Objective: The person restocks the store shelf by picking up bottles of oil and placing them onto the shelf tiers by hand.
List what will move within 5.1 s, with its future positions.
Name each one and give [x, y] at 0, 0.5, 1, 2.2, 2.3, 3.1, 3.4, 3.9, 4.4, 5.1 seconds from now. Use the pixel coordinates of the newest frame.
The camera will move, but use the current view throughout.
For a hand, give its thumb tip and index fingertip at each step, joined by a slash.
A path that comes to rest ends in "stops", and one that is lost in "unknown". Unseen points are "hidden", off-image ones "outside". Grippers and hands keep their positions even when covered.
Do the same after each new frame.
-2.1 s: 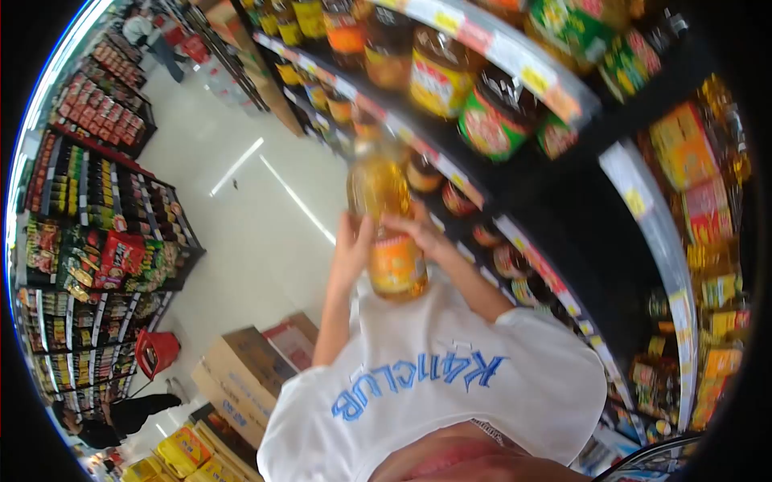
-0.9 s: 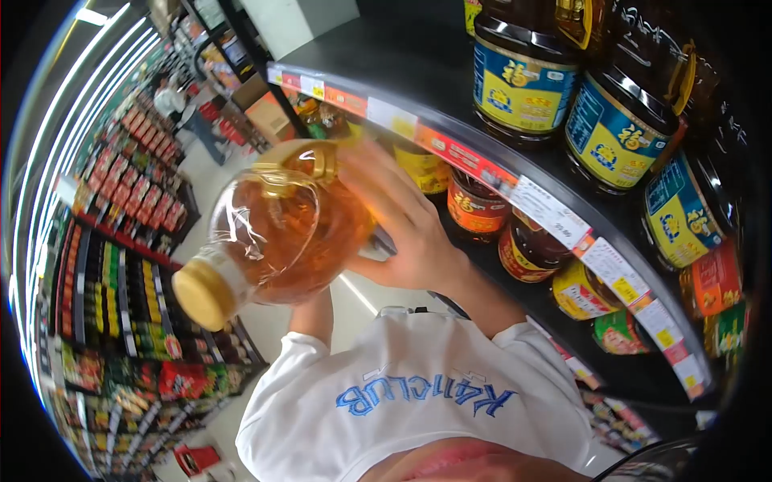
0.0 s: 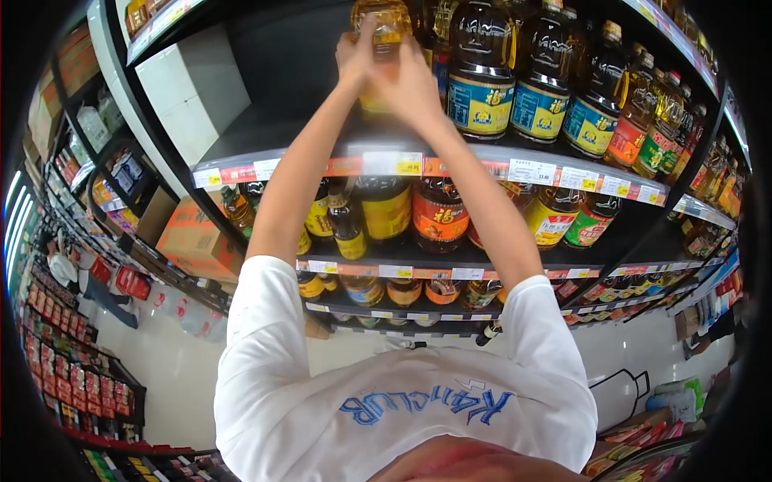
amber oil bottle with orange label and gold cap: [384, 51] [406, 63] [384, 52] hidden hidden hidden hidden hidden hidden hidden
olive oil bottle with dark green label and green cap: hidden hidden hidden hidden hidden hidden hidden hidden [651, 236] [648, 273]
left hand: [371, 19]/[363, 39] [381, 31]/[355, 29] [443, 325]/[443, 321] [634, 292]/[634, 288] [642, 279]/[642, 274] [640, 262]/[640, 255] [650, 260]/[649, 252] [665, 260]/[664, 253] [658, 224]/[649, 219] [669, 272]/[653, 268]
right hand: [370, 69]/[405, 33] [409, 228]/[414, 193] [526, 311]/[520, 311] [644, 299]/[640, 298] [649, 293]/[645, 293] [676, 226]/[679, 224] [674, 231]/[676, 227] [666, 223]/[669, 215] [669, 235]/[668, 220] [669, 282]/[661, 264]

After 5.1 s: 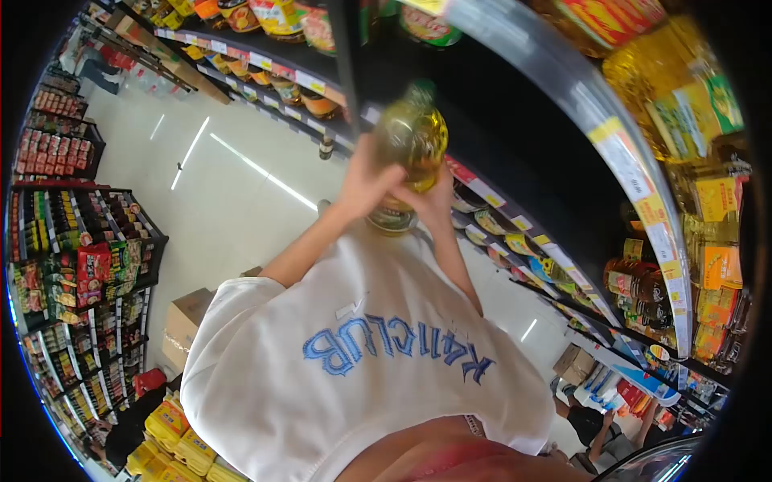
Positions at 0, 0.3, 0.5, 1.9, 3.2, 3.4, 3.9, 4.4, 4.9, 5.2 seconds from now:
olive oil bottle with dark green label and green cap: [405, 154] [289, 148] [256, 147] hidden hidden hidden hidden hidden hidden hidden
left hand: [398, 165]/[386, 137] [250, 146]/[268, 133] [221, 152]/[241, 148] unknown
right hand: [389, 185]/[412, 146] [259, 166]/[274, 130] [225, 158]/[235, 138] unknown

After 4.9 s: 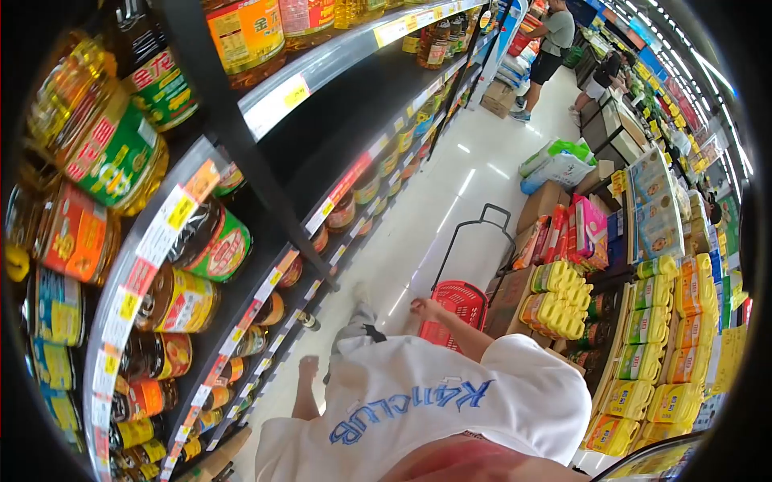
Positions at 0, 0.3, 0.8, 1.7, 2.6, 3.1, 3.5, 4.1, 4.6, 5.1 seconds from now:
amber oil bottle with red cap and red label: hidden hidden hidden [413, 60] [377, 213] [316, 374] outside hidden hidden hidden
left hand: [316, 357]/[318, 362] [345, 262]/[343, 259] [413, 150]/[413, 148] [415, 53]/[395, 50] [415, 200]/[367, 207] [339, 358]/[300, 411] outside unknown
right hand: [411, 311]/[413, 304] [445, 264]/[449, 262] [441, 100]/[445, 95] [415, 64]/[414, 47] [405, 230]/[372, 226] [337, 379]/[302, 376] outside unknown

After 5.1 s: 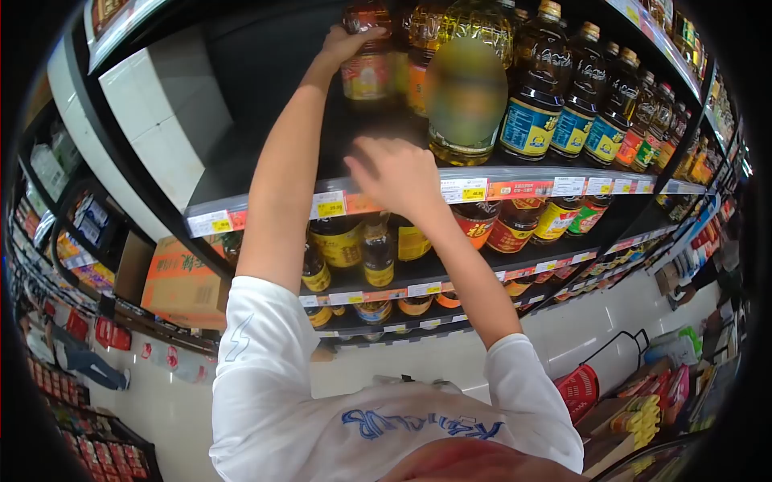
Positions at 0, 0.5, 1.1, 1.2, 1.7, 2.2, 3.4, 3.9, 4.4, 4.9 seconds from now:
dark oil bottle with yellow cap and yellow label: hidden hidden hidden hidden hidden hidden [659, 205] [656, 209] [666, 230] [647, 269]
left hand: [379, 34]/[356, 31] [370, 60]/[348, 53] [408, 394]/[409, 396] [448, 374]/[440, 373] [551, 312]/[549, 310] [626, 266]/[625, 264] [637, 250]/[633, 248] [667, 210]/[660, 193] [677, 231]/[680, 207] [663, 266]/[647, 266]
right hand: [354, 160]/[366, 143] [363, 160]/[369, 152] [531, 379]/[533, 371] [550, 370]/[553, 369] [575, 322]/[573, 316] [633, 274]/[631, 274] [663, 192]/[668, 187] [666, 211]/[661, 197] [668, 224]/[659, 211] [666, 275]/[653, 253]

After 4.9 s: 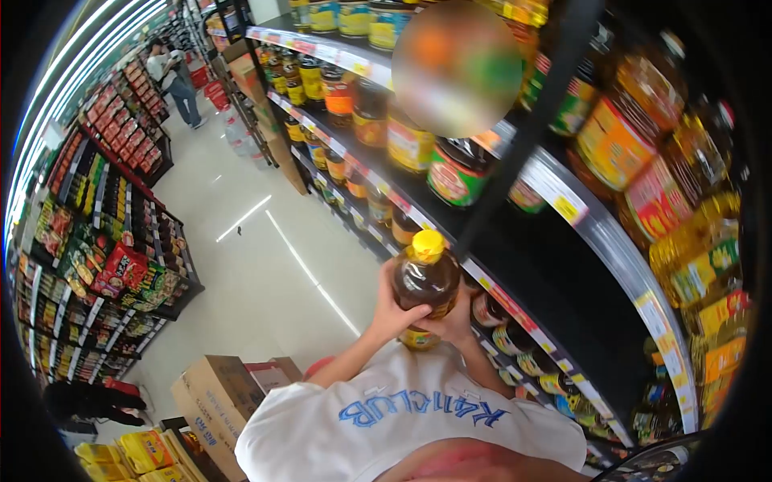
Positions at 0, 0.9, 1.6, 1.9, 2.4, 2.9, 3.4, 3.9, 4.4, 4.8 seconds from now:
dark oil bottle with yellow cap and yellow label: [425, 289] [258, 126] [245, 6] outside outside outside outside hidden hidden hidden
left hand: [431, 306]/[402, 255] [255, 127]/[240, 112] [237, 7]/outside outside outside [244, 20]/[245, 11] [202, 82]/[203, 68] [210, 115]/[207, 83] [477, 316]/[502, 316] [611, 369]/[624, 361]
right hand: [413, 316]/[439, 265] [247, 141]/[260, 106] [237, 9]/outside outside [215, 41]/[215, 38] [169, 65]/[168, 55] [142, 103]/[141, 82] [164, 128]/[166, 104] [395, 195]/[407, 131] [600, 405]/[613, 406]

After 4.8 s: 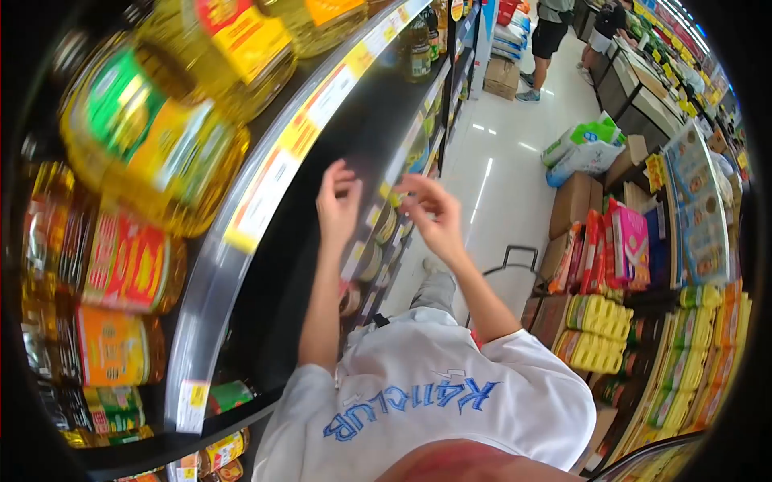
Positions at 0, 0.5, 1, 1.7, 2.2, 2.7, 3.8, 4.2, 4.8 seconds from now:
pale soybean oil jug with orange label and handle: hidden hidden [374, 109] [362, 298] [326, 428] outside hidden hidden hidden
left hand: [358, 183]/[345, 163] [337, 100]/[320, 91] [372, 106]/[365, 83] [383, 324]/[317, 325] outside outside unknown
right hand: [407, 201]/[405, 176] [450, 148]/[445, 144] [406, 99]/[402, 76] [383, 319]/[330, 299] outside/[304, 481] outside unknown

